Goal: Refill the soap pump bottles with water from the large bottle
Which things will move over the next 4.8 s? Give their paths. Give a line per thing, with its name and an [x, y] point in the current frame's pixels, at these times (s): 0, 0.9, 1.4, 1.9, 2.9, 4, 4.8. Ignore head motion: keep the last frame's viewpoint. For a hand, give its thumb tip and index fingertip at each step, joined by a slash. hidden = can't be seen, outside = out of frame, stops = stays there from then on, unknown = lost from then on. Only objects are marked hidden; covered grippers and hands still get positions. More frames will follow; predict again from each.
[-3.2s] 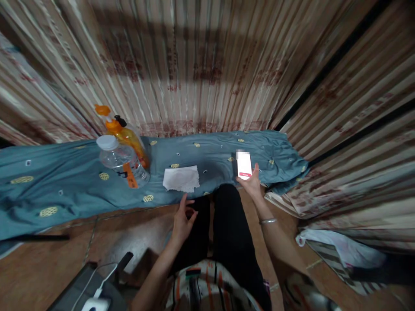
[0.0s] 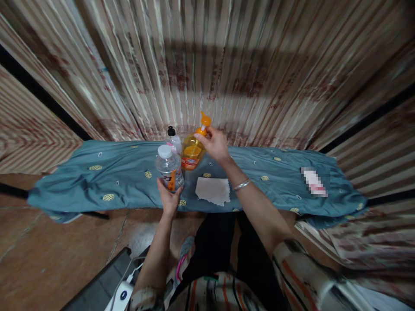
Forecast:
orange soap bottle: [192, 151] [266, 208] [257, 201] [236, 204] [232, 210] [227, 207] [229, 204]
orange pump with tube: [203, 128] [320, 200] [316, 195] [268, 188] [258, 189] [254, 187] [324, 174]
left hand: [183, 185]/[159, 177] [220, 198]/[222, 195] [229, 206]/[225, 186] [240, 224]/[223, 194] [231, 236]/[217, 202] [223, 229]/[210, 200] [220, 227]/[211, 198]
right hand: [195, 135]/[199, 133] [301, 203]/[305, 197] [294, 198]/[301, 190] [254, 197]/[258, 187] [250, 197]/[248, 188] [242, 194]/[248, 182] [325, 178]/[325, 169]

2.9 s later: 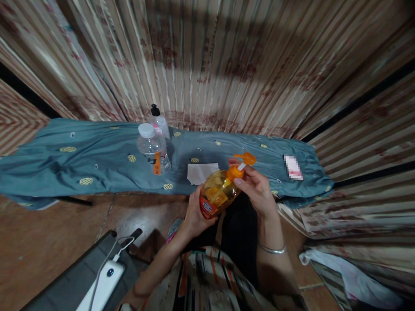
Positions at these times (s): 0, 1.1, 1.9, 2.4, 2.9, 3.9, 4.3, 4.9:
orange soap bottle: [217, 193] [211, 190] [214, 188] [204, 182] [193, 182] [225, 181] [229, 156] [208, 158]
orange pump with tube: [239, 168] [236, 167] [298, 151] [357, 141] [256, 129] [246, 147] stops
left hand: [215, 216]/[202, 185] [208, 210]/[195, 184] [205, 208]/[196, 181] [199, 202]/[187, 177] [196, 201]/[179, 176] [222, 201]/[202, 172] [207, 200]/[184, 176] [170, 166]/[136, 152]
right hand: [232, 177]/[231, 170] [225, 175]/[232, 164] [300, 156]/[302, 148] [366, 145]/[350, 141] [249, 129]/[252, 125] unknown

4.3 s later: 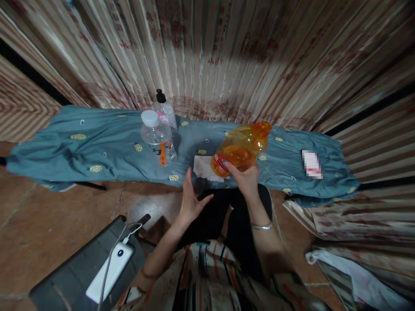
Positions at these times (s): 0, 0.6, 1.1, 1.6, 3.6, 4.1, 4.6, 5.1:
orange soap bottle: [239, 149] [216, 151] stops
large clear water bottle: [159, 139] [156, 141] [165, 149] [167, 153] [166, 158] [191, 185] [204, 192] [226, 197]
white bottle cap: [149, 117] [150, 119] [161, 131] [155, 129] [245, 158] stops
left hand: [213, 195]/[189, 169] [175, 157]/[141, 142] [178, 164]/[164, 155] [180, 166]/[166, 157] [182, 175]/[170, 168] [205, 206]/[200, 196] [220, 214]/[212, 198] [233, 224]/[224, 197]
right hand: [224, 162]/[233, 152] [207, 163]/[223, 151] [191, 155]/[190, 143] [151, 135]/[164, 129] [212, 214]/[214, 198] [192, 218]/[208, 179] [225, 207]/[206, 198] [233, 198]/[220, 199]

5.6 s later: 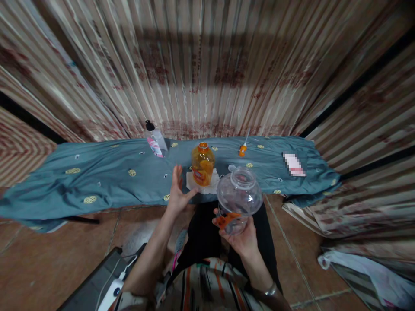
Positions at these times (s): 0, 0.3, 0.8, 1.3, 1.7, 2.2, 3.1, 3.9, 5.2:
orange soap bottle: [202, 165] [204, 164] [208, 168] [206, 165] [208, 169] [209, 169] [211, 170] stops
large clear water bottle: [237, 200] [253, 198] [251, 196] [242, 185] [240, 190] [245, 192] [259, 195] [263, 194] [266, 192]
left hand: [200, 188]/[178, 164] [205, 174]/[191, 150] [210, 179]/[200, 164] [209, 177]/[200, 161] [210, 180]/[202, 163] stops
right hand: [246, 209]/[225, 208] [259, 211]/[241, 207] [265, 208]/[248, 205] [261, 198]/[246, 194] [261, 203]/[249, 199] [266, 204]/[256, 200] [278, 218]/[277, 208] [281, 216]/[282, 203] [285, 213]/[287, 198]

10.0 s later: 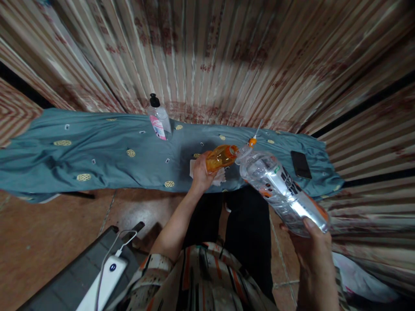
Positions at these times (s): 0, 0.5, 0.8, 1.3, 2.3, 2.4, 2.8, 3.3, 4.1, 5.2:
large clear water bottle: [283, 192] [283, 192] [283, 192] [283, 191] [282, 191] [282, 191] [282, 190] [281, 190] [281, 190] [272, 188]
right hand: [301, 215]/[303, 200] [300, 215]/[302, 199] [300, 214]/[302, 199] [300, 215]/[299, 198] [300, 214]/[301, 198] [300, 214]/[301, 197] [301, 215]/[302, 197] [299, 214]/[299, 196] [298, 214]/[300, 196] [290, 210]/[288, 193]

